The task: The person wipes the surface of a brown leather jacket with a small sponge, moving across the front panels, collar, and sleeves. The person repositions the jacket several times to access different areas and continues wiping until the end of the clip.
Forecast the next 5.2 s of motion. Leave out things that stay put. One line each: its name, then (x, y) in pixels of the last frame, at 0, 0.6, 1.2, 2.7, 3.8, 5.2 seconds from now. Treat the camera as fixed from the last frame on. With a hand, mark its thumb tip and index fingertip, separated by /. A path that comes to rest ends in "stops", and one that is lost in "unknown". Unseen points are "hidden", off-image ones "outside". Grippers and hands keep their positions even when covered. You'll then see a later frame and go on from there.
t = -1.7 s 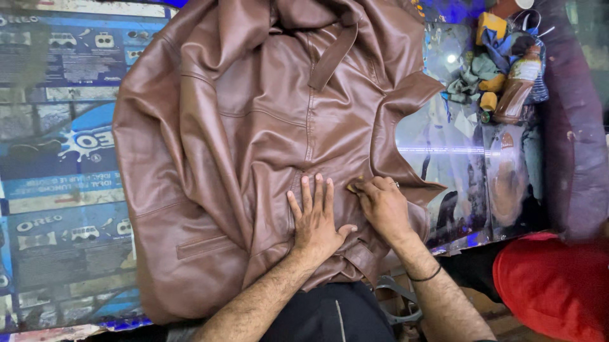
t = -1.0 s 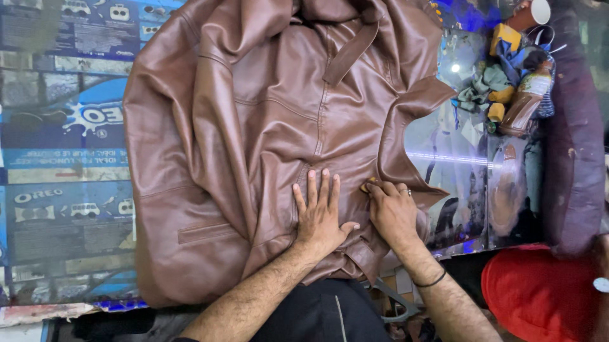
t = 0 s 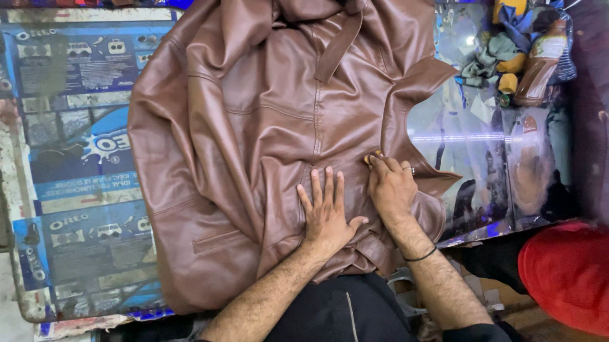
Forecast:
small brown-stained yellow sponge: (372, 158) (413, 179) (358, 171) (352, 187) (388, 178) (381, 164)
left hand: (365, 222)/(337, 173) (361, 218)/(336, 171) (350, 218)/(325, 166) (322, 204)/(312, 152) (307, 189)/(307, 153) (310, 163)/(318, 133)
right hand: (374, 169)/(371, 157) (407, 183)/(414, 172) (369, 176)/(368, 167) (375, 188)/(366, 182) (395, 186)/(388, 181) (392, 176)/(389, 168)

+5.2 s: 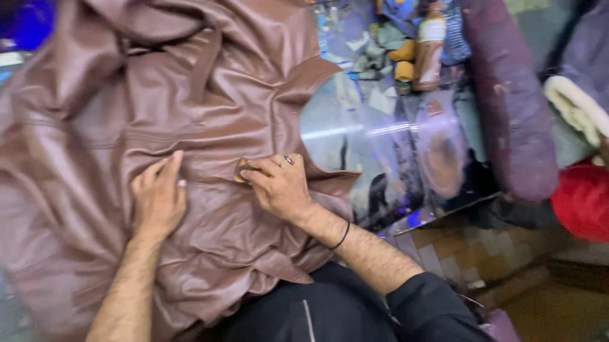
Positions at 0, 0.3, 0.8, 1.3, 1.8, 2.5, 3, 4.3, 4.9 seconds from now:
brown leather jacket: (157, 157) (162, 158) (170, 159) (176, 175) (173, 180) (152, 190) (138, 183) (150, 184) (138, 182)
small brown-stained yellow sponge: (244, 171) (431, 135) (439, 133) (449, 159) (444, 162) (303, 199) (302, 203) (288, 223) (245, 244)
left hand: (184, 184)/(180, 152) (178, 187)/(175, 159) (179, 189)/(175, 165) (191, 198)/(187, 170) (224, 251)/(222, 241) (245, 297)/(232, 288) (258, 297)/(239, 264) (253, 296)/(246, 253) (264, 313)/(257, 267)
right hand: (261, 181)/(252, 174) (419, 141)/(430, 130) (442, 140)/(441, 133) (452, 166)/(450, 163) (447, 171)/(446, 165) (317, 195)/(304, 177) (316, 196)/(308, 185) (299, 222)/(295, 204) (264, 236)/(248, 233)

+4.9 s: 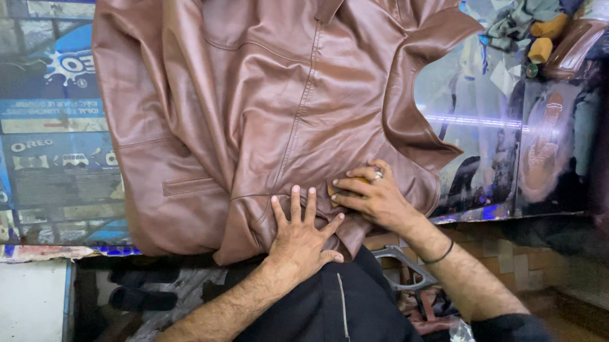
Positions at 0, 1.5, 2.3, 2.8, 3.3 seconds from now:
brown leather jacket: (271, 93) (286, 88) stops
small brown-stained yellow sponge: (340, 191) (288, 158) (303, 165) (300, 144) (323, 154)
left hand: (341, 260)/(342, 215) (287, 197)/(278, 117) (289, 199)/(276, 133) (291, 206)/(277, 136) (286, 199)/(284, 137)
right hand: (359, 189)/(348, 181) (308, 153)/(296, 148) (329, 161)/(314, 156) (320, 143)/(308, 137) (337, 166)/(321, 159)

